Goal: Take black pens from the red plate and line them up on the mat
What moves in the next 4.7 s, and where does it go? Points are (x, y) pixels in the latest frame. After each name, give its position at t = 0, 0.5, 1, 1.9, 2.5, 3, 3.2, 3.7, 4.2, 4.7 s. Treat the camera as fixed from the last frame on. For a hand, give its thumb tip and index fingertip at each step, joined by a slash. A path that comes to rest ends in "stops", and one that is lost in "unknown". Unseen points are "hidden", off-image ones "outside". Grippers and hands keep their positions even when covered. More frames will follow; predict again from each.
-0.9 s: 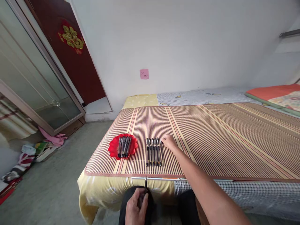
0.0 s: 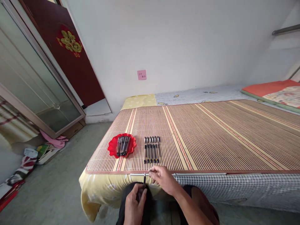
right hand: (150, 168)/(149, 171) (142, 178)/(145, 180) (144, 175)/(146, 181) (162, 159)/(160, 154) (161, 158)/(158, 153) (162, 158)/(159, 154) (163, 158)/(159, 154) (164, 158)/(158, 154) (146, 175)/(147, 176) (144, 179)/(147, 180)

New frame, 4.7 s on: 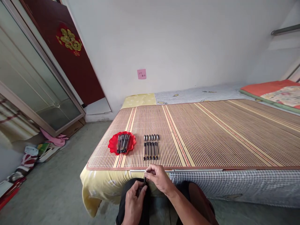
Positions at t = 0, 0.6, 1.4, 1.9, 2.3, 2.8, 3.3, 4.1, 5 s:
black pen: (145, 181) (144, 182) (150, 196) (150, 205) (150, 200) (148, 187) (161, 176) (163, 152) (164, 152)
thin pen refill: hidden hidden hidden hidden (174, 177) (160, 185) (159, 172) hidden hidden
left hand: (146, 186)/(145, 190) (146, 187)/(144, 192) (149, 194)/(153, 205) (150, 202)/(154, 209) (151, 201)/(153, 210) (159, 197)/(155, 199) (161, 173)/(163, 180) (155, 177)/(160, 177) (155, 177)/(160, 176)
right hand: (143, 174)/(146, 175) (143, 174)/(144, 175) (150, 182)/(148, 182) (150, 189)/(150, 189) (180, 169)/(176, 164) (164, 177)/(161, 175) (157, 167)/(159, 169) (160, 142)/(162, 143) (162, 141)/(162, 142)

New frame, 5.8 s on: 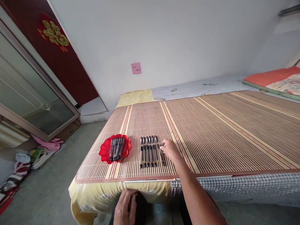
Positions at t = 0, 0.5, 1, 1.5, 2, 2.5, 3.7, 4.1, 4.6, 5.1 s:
left hand: (134, 197)/(138, 192) (171, 187)/(170, 167) (168, 181)/(165, 164) (168, 182)/(166, 165) (160, 189)/(164, 177) (134, 192)/(136, 192) stops

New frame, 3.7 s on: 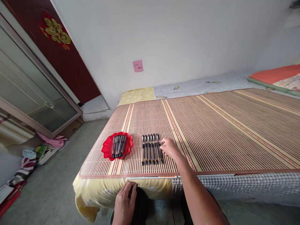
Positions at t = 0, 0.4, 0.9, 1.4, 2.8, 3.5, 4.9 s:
right hand: (161, 147)/(160, 145) (161, 146)/(160, 144) (161, 148)/(159, 144) (162, 147)/(159, 143) (160, 147)/(157, 141) (162, 145)/(159, 140) (162, 141)/(159, 135)

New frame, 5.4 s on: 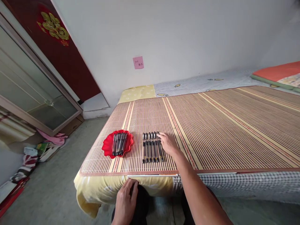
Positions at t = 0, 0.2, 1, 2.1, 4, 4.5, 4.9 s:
left hand: (137, 183)/(139, 184) (137, 183)/(139, 184) (137, 183)/(139, 183) (137, 183)/(139, 184) (111, 144)/(110, 143) (117, 141)/(114, 140) (113, 139)/(111, 138)

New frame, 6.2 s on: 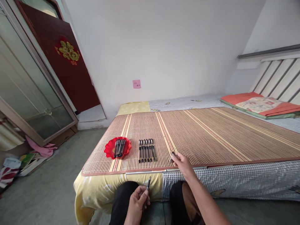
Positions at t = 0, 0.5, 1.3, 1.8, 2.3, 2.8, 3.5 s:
clear and black pen cap: (172, 156) (156, 140) stops
right hand: (170, 154)/(170, 155) (155, 141)/(157, 142) (155, 140)/(155, 142) (155, 141)/(155, 142) (155, 140)/(155, 142) (153, 154)/(153, 157) (149, 182)/(152, 189)

